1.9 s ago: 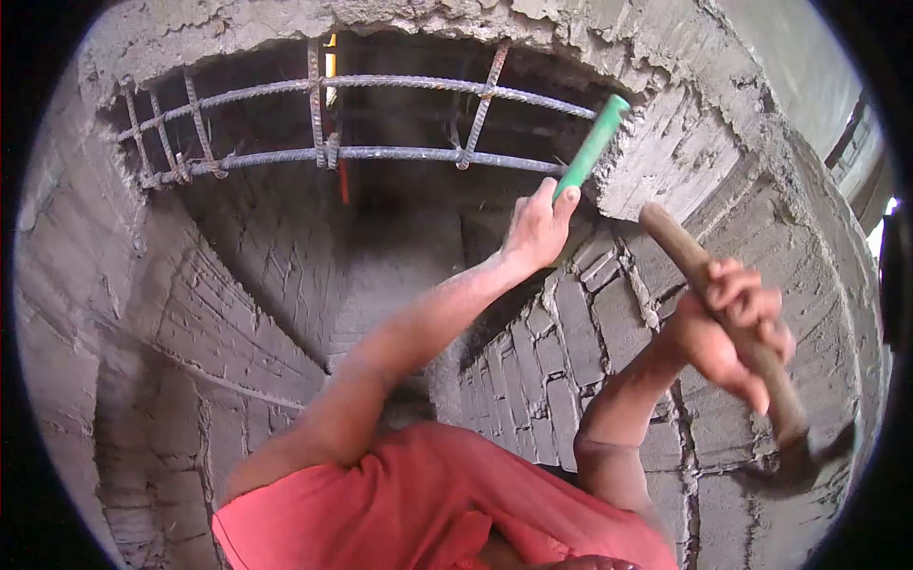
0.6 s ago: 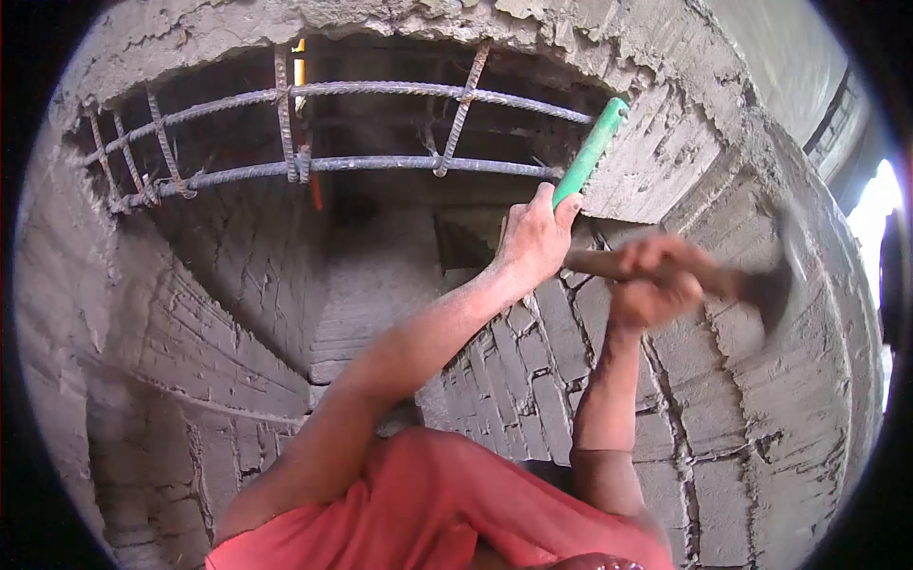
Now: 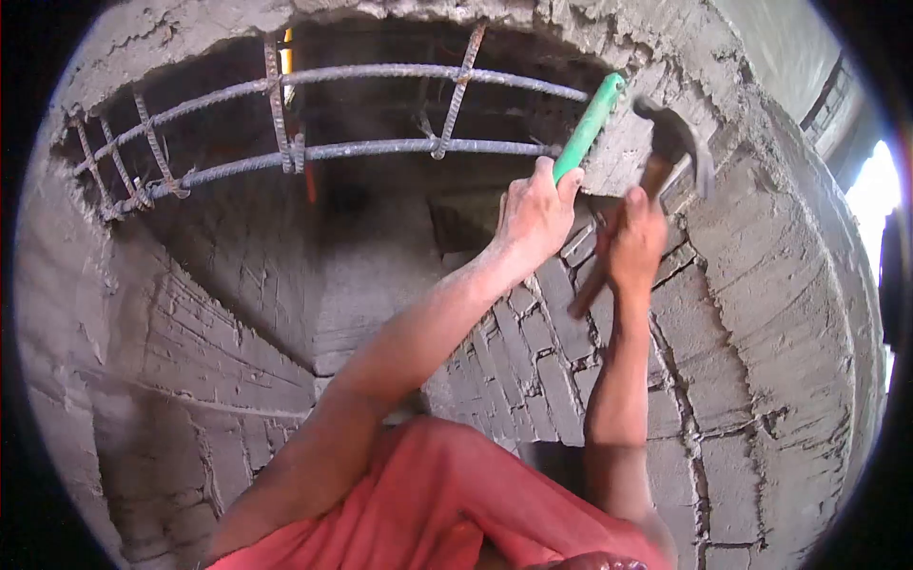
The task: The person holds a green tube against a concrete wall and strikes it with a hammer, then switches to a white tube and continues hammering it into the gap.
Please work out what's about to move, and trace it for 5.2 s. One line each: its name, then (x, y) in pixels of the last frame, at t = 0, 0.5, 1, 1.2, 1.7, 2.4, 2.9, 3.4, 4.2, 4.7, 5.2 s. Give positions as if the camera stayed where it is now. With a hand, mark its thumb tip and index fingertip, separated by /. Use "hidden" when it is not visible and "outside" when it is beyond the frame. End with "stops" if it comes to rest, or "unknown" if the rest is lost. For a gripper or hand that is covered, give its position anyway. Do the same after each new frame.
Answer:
green plastic tube with nail tip: (585, 131) (585, 131) (580, 132) (579, 132) (597, 141) (603, 135) (577, 128) (580, 129) (580, 122) (581, 121) (588, 127)
claw hammer with wooden handle: (643, 192) (646, 203) (641, 191) (775, 285) (642, 423) (660, 325) (617, 195) (677, 314) (608, 180) (643, 207) (714, 249)
left hand: (574, 172)/(552, 179) (572, 169)/(550, 178) (570, 170)/(547, 171) (570, 168)/(544, 173) (600, 183)/(582, 189) (592, 177)/(566, 178) (571, 157)/(540, 168) (568, 159)/(538, 163) (566, 151)/(549, 168) (568, 144)/(549, 162) (584, 153)/(558, 171)
right hand: (629, 185)/(611, 215) (635, 202)/(620, 225) (622, 188)/(609, 216) (789, 273)/(760, 252) (624, 443)/(625, 402) (649, 334)/(624, 305) (617, 194)/(598, 202) (677, 344)/(649, 281) (601, 177)/(582, 201) (638, 203)/(608, 210) (736, 262)/(698, 227)

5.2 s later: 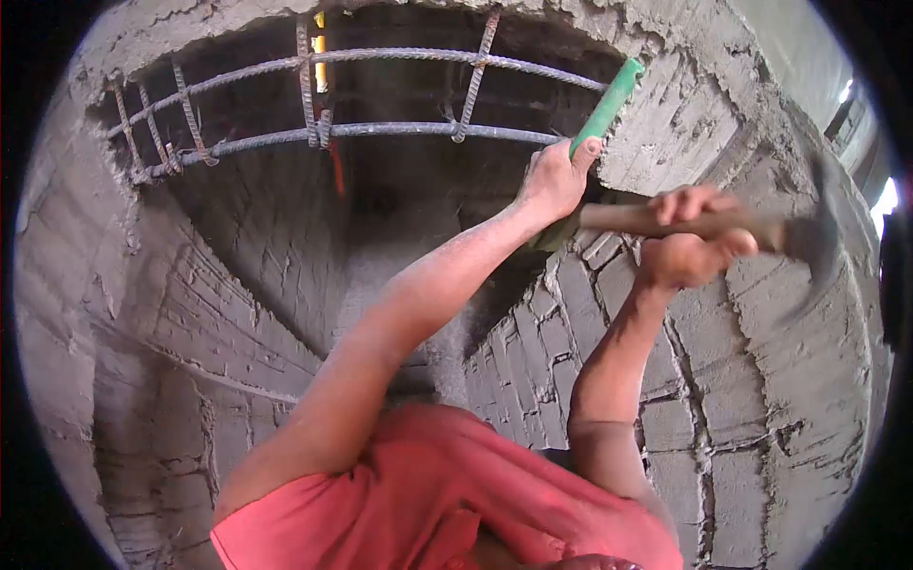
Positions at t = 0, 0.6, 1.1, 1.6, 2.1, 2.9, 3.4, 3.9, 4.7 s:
green plastic tube with nail tip: (603, 114) (607, 113) (608, 111) (605, 111) (612, 125) (599, 134) (590, 123) (584, 119) (584, 117)
claw hammer with wooden handle: (728, 228) (701, 204) (661, 168) (657, 179) (662, 184) (713, 284) (713, 286) (696, 273) (702, 228)
left hand: (598, 137)/(575, 159) (607, 145)/(583, 157) (606, 146)/(577, 167) (597, 152)/(570, 172) (601, 156)/(581, 179) (595, 161)/(563, 167) (584, 149)/(554, 165) (573, 143)/(552, 160) (573, 138)/(557, 158)
right hand: (750, 241)/(710, 205) (695, 196)/(663, 181) (690, 193)/(657, 186) (653, 169)/(633, 183) (662, 173)/(639, 181) (719, 305)/(695, 262) (717, 306)/(689, 240) (690, 300)/(668, 243) (691, 240)/(655, 196)

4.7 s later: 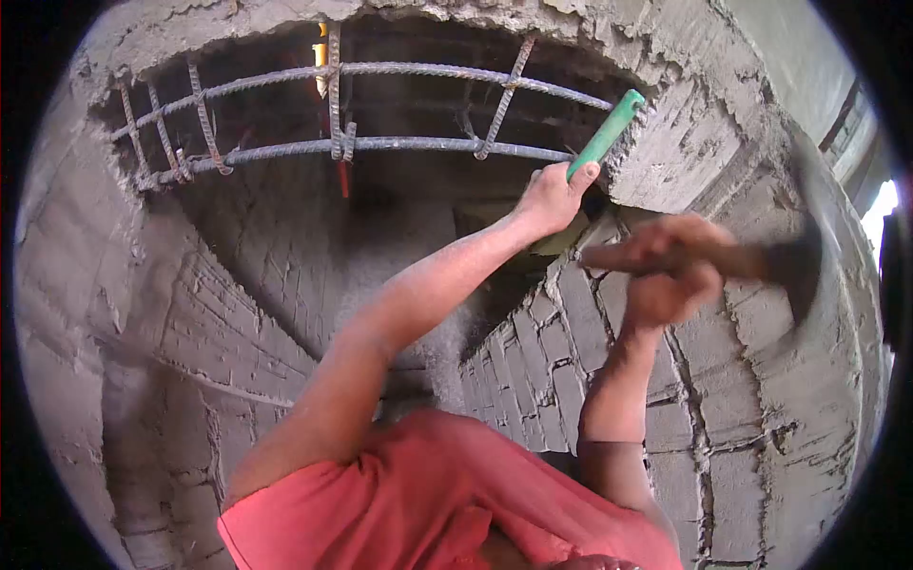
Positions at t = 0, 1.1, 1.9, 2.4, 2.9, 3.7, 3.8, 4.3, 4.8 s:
claw hammer with wooden handle: (718, 261) (656, 198) (717, 290) (672, 213) (650, 199) (767, 291) (751, 289) (771, 299) (776, 299)
left hand: (594, 162)/(574, 177) (593, 162)/(578, 177) (591, 160)/(575, 183) (593, 161)/(576, 185) (601, 166)/(588, 190) (604, 166)/(588, 189) (600, 164)/(583, 184) (580, 149)/(552, 164) (608, 172)/(587, 174)
right hand: (709, 273)/(676, 229) (676, 187)/(642, 209) (714, 291)/(691, 242) (701, 256)/(670, 227) (672, 222)/(655, 218) (791, 340)/(780, 279) (763, 325)/(748, 267) (798, 360)/(793, 292) (795, 335)/(773, 264)

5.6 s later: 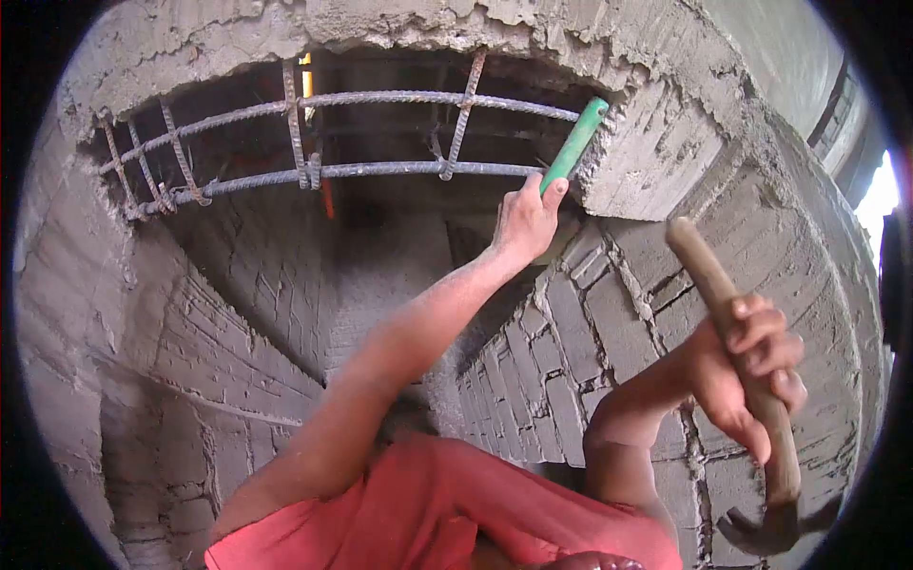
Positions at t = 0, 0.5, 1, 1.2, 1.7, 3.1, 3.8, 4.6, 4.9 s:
green plastic tube with nail tip: (572, 148) (581, 147) (582, 147) (584, 145) (581, 145) (580, 167) (576, 155) (573, 148) (587, 149)
claw hammer with wooden handle: (753, 370) (667, 259) (629, 188) (711, 258) (737, 303) (673, 327) (610, 205) (621, 209) (708, 296)
left hand: (565, 179)/(545, 188) (579, 181)/(561, 188) (581, 177)/(572, 189) (581, 180)/(574, 188) (576, 177)/(566, 189) (569, 200)/(548, 201) (566, 188)/(548, 190) (562, 178)/(544, 185) (572, 180)/(554, 188)
right hand: (755, 467)/(786, 375) (676, 271)/(640, 248) (618, 202)/(621, 219) (720, 265)/(683, 229) (744, 336)/(710, 263) (668, 334)/(648, 300) (601, 202)/(584, 228) (623, 191)/(596, 219) (737, 309)/(693, 266)

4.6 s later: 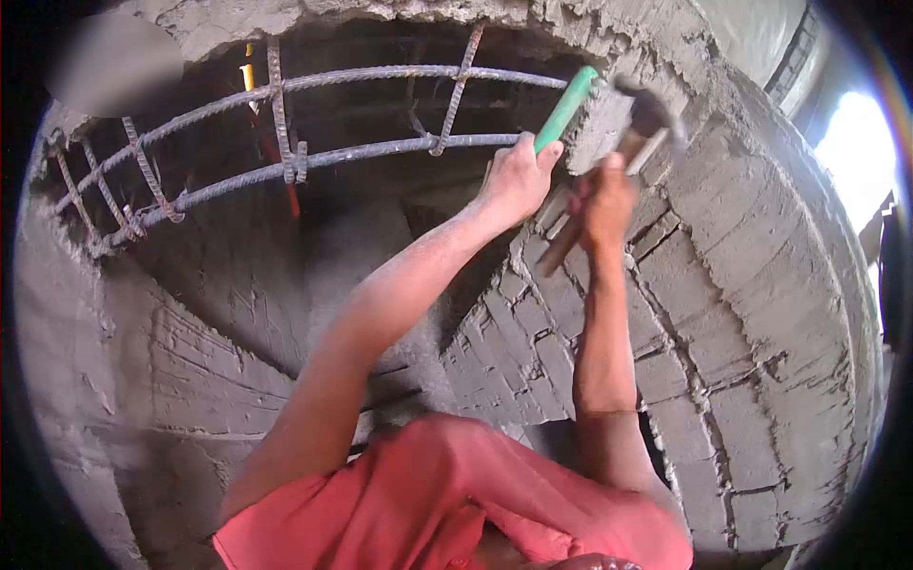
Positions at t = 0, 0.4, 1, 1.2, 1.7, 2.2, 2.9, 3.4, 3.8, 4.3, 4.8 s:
green plastic tube with nail tip: (562, 114) (581, 115) (564, 103) (566, 101) (570, 102) (573, 113) (584, 119) (583, 109) (573, 104) (587, 101) (584, 100)
claw hammer with wooden handle: (616, 168) (712, 241) (621, 159) (690, 222) (633, 170) (619, 166) (642, 254) (605, 181) (585, 165) (625, 240) (650, 241)
left hand: (556, 143)/(534, 151) (572, 144)/(548, 153) (556, 129)/(549, 150) (555, 131)/(548, 158) (562, 128)/(550, 147) (576, 139)/(550, 153) (576, 139)/(529, 135) (566, 130)/(529, 126) (566, 137)/(527, 119) (577, 118)/(526, 111) (564, 115)/(519, 106)
right hand: (618, 152)/(593, 180) (739, 250)/(696, 216) (615, 147)/(603, 171) (689, 216)/(648, 202) (579, 156)/(600, 173) (611, 149)/(601, 174) (652, 265)/(619, 235) (614, 171)/(590, 178) (590, 156)/(562, 172) (648, 241)/(621, 220) (671, 244)/(639, 221)

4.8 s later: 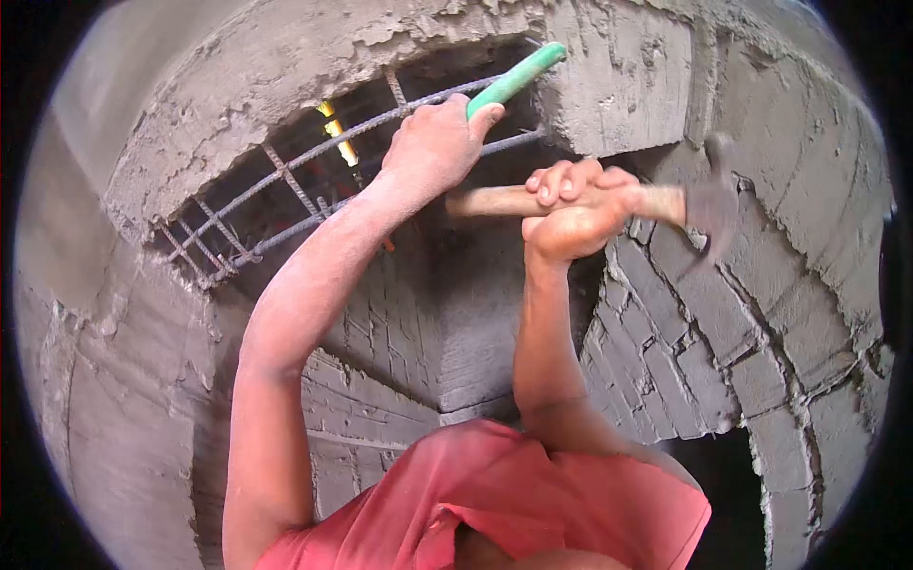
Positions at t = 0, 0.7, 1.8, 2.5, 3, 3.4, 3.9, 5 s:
green plastic tube with nail tip: (511, 83) (502, 74) (485, 75) (533, 201) (528, 237) (529, 133) (506, 90) (546, 96)
claw hammer with wooden handle: (616, 201) (528, 154) (583, 214) (605, 217) (614, 219) (629, 175) (601, 224) (633, 183)
left hand: (489, 107)/(457, 117) (494, 102)/(459, 104) (466, 94)/(435, 103) (516, 226)/(499, 227) (503, 259)/(487, 264) (527, 162)/(525, 155) (491, 117)/(466, 120) (542, 122)/(545, 130)
right hand: (646, 197)/(596, 182) (537, 131)/(514, 148) (612, 205)/(574, 194) (614, 202)/(596, 176) (583, 202)/(582, 175) (634, 179)/(606, 144) (615, 247)/(584, 207) (626, 209)/(621, 165)

